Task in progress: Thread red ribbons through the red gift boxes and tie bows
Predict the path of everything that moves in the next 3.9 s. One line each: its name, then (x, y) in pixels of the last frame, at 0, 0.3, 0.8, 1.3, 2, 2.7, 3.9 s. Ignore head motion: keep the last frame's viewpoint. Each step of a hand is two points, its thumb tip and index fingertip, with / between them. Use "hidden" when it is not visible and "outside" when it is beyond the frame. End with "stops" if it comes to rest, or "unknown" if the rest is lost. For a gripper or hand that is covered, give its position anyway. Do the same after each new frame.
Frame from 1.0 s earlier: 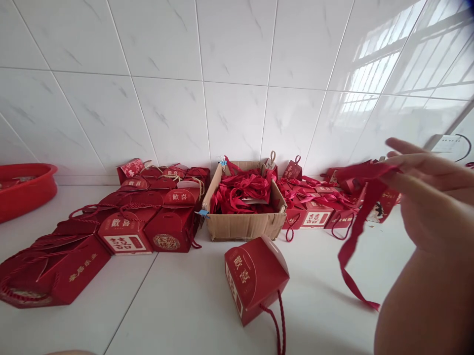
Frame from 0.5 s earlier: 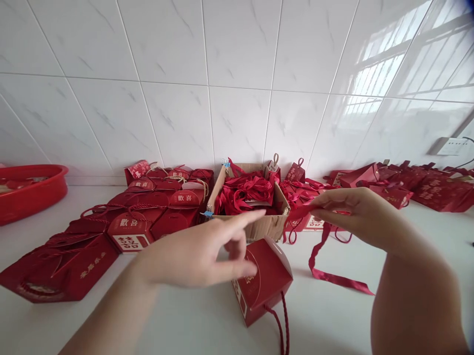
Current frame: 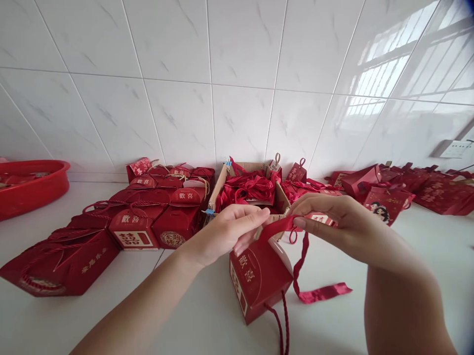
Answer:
red satin ribbon: (304, 248) (314, 249) (296, 285) (311, 294) (311, 293) (310, 292) (298, 295)
left hand: (272, 210)/(266, 238) (268, 237)/(251, 245) (279, 241)/(269, 252) (265, 268)/(260, 254) (275, 255)/(271, 254) (280, 245)/(272, 258) (253, 231)/(253, 240)
right hand: (293, 223)/(288, 227) (308, 222)/(303, 223) (277, 250)/(276, 258) (299, 236)/(312, 248) (292, 242)/(304, 248) (287, 245)/(296, 251) (280, 246)/(283, 257)

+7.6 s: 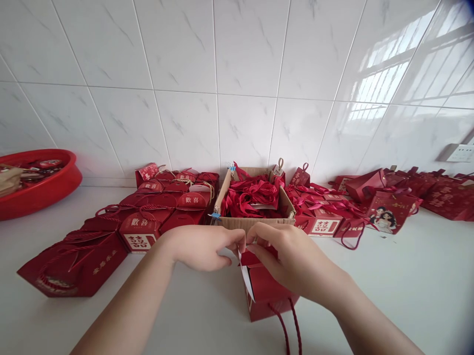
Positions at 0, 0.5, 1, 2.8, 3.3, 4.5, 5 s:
red satin ribbon: (250, 257) (245, 260) (246, 252) (235, 238) (237, 236) (255, 228) (256, 219)
left hand: (227, 263)/(244, 256) (235, 262)/(245, 258) (247, 244)/(255, 241) (184, 171)/(182, 162) (189, 172)/(188, 149) (274, 184)/(266, 155) (264, 177)/(234, 119)
right hand: (258, 243)/(253, 253) (258, 248)/(255, 253) (261, 245)/(252, 247) (311, 252)/(298, 244) (312, 214)/(308, 217) (302, 197)/(300, 198) (302, 197)/(301, 199)

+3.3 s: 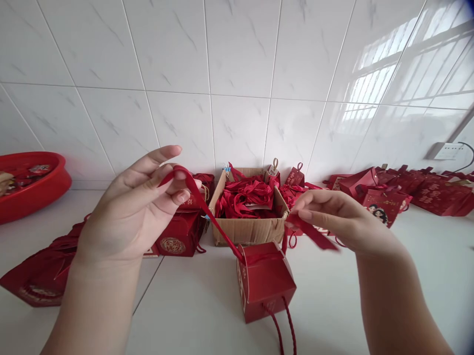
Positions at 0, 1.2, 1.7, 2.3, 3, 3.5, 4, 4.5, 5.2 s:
red satin ribbon: (226, 239) (244, 230) (245, 220) (235, 223) (234, 220) (233, 227) (236, 225) (244, 222) (254, 224)
red square gift box with rope handle: (266, 282) (267, 280) (266, 278) (256, 283) (260, 286) (260, 293) (266, 285) (267, 280) (278, 284)
left hand: (177, 175)/(175, 151) (261, 185)/(251, 157) (252, 179)/(220, 121) (235, 162)/(234, 167) (241, 175)/(235, 174) (214, 162)/(211, 161) (216, 166)/(212, 169) (242, 163)/(237, 172) (253, 167)/(245, 177)
right hand: (302, 214)/(298, 217) (292, 197)/(290, 198) (292, 198)/(291, 199) (305, 199)/(307, 198) (314, 191)/(317, 199) (328, 186)/(332, 186) (326, 181)/(331, 182) (330, 179)/(328, 183) (346, 172)/(344, 180)

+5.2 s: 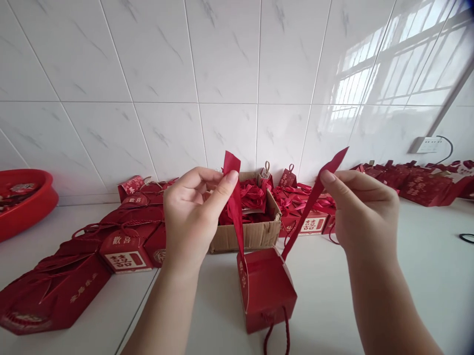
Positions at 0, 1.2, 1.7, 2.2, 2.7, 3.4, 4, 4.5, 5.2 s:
red satin ribbon: (239, 232) (242, 231) (239, 233) (258, 232) (252, 231) (253, 237) (253, 239) (256, 223) (260, 273)
left hand: (235, 175)/(228, 186) (232, 173)/(227, 181) (227, 172)/(222, 179) (283, 208)/(268, 210) (278, 207)/(268, 207) (264, 229)/(265, 236) (270, 254)/(270, 249) (222, 255)/(228, 211) (170, 333)/(179, 300)
right hand: (323, 175)/(323, 183) (325, 174)/(324, 182) (320, 176)/(317, 184) (288, 195)/(285, 194) (280, 206)/(267, 214) (275, 218)/(264, 225) (277, 235)/(262, 246) (289, 242)/(279, 247) (343, 278)/(343, 288)

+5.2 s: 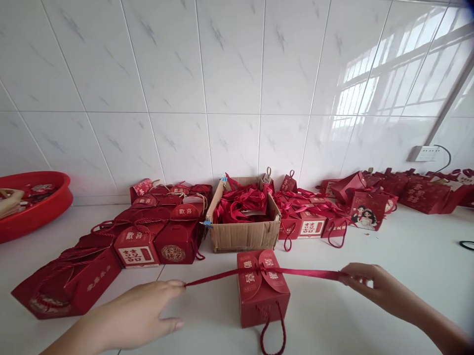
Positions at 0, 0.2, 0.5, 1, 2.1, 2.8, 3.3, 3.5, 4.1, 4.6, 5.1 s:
right hand: (339, 276)/(340, 287) (338, 268)/(334, 268) (296, 243)/(297, 248) (281, 273)/(292, 283) (281, 269)/(297, 284) (284, 271)/(300, 283) stops

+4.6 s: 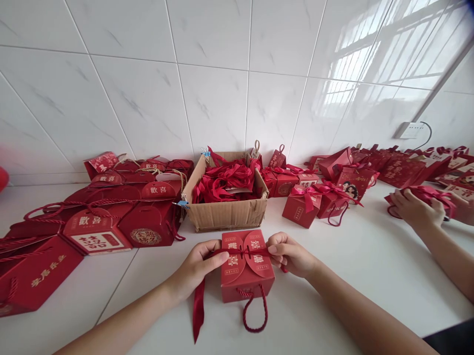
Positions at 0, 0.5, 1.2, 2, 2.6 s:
left hand: (231, 253)/(236, 252) (231, 253)/(236, 253) (231, 252)/(233, 257) (230, 253)/(232, 258) (230, 253)/(227, 263)

